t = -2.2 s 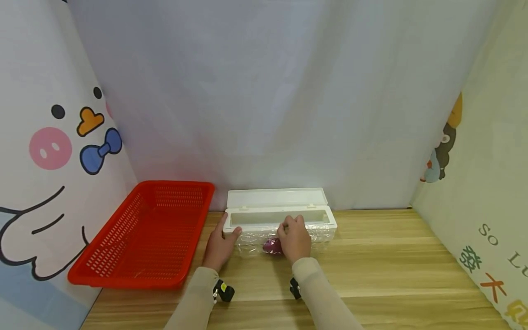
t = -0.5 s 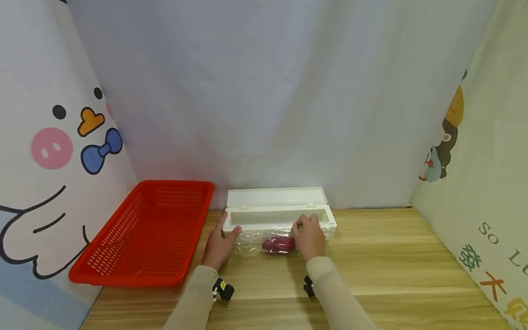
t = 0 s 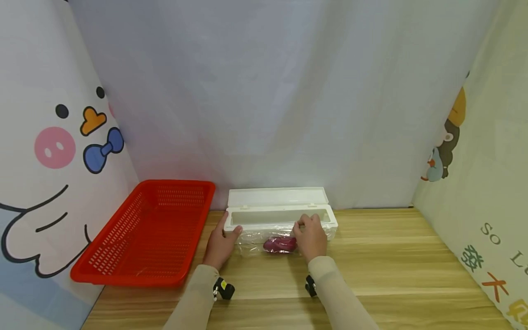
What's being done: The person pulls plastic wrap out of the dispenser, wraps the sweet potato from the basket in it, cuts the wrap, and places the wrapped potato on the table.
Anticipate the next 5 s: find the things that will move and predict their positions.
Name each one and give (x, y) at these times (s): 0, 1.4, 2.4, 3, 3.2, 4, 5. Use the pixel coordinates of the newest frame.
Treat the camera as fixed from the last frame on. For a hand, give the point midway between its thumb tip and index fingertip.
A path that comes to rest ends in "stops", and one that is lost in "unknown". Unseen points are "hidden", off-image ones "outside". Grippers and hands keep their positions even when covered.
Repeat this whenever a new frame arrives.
right hand: (292, 222) (299, 223) (303, 222) (306, 222) (307, 222) (316, 221) (319, 221)

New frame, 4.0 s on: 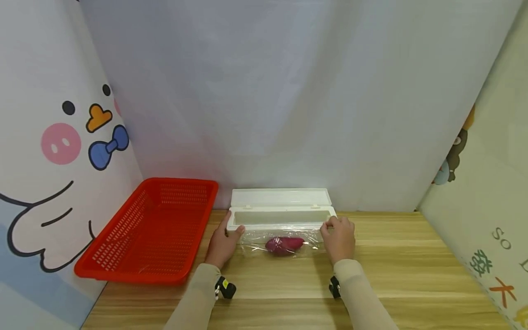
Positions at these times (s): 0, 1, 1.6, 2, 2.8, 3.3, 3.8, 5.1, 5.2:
purple sweet potato: (284, 245) (284, 245) (284, 245) (284, 245) (284, 245) (285, 259) (276, 260) (278, 259) (279, 263)
clear plastic wrap sheet: (282, 241) (282, 241) (282, 241) (282, 241) (284, 243) (284, 257) (276, 256) (277, 260) (279, 264)
right hand: (318, 222) (322, 223) (322, 222) (326, 222) (323, 235) (319, 250) (329, 234) (296, 256) (295, 256)

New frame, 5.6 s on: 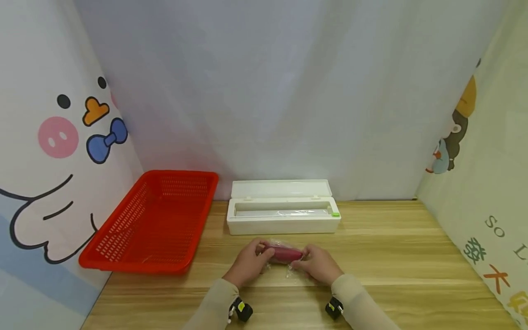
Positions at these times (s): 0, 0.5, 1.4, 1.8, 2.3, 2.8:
purple sweet potato: (285, 255) (287, 256) (287, 262) (289, 265) (286, 268) hidden
clear plastic wrap sheet: (284, 256) (286, 258) (286, 262) (288, 265) (286, 268) hidden
left hand: (269, 243) (269, 243) (274, 244) (279, 255) (281, 255) unknown
right hand: (291, 255) (289, 254) (294, 256) (293, 260) (288, 266) unknown

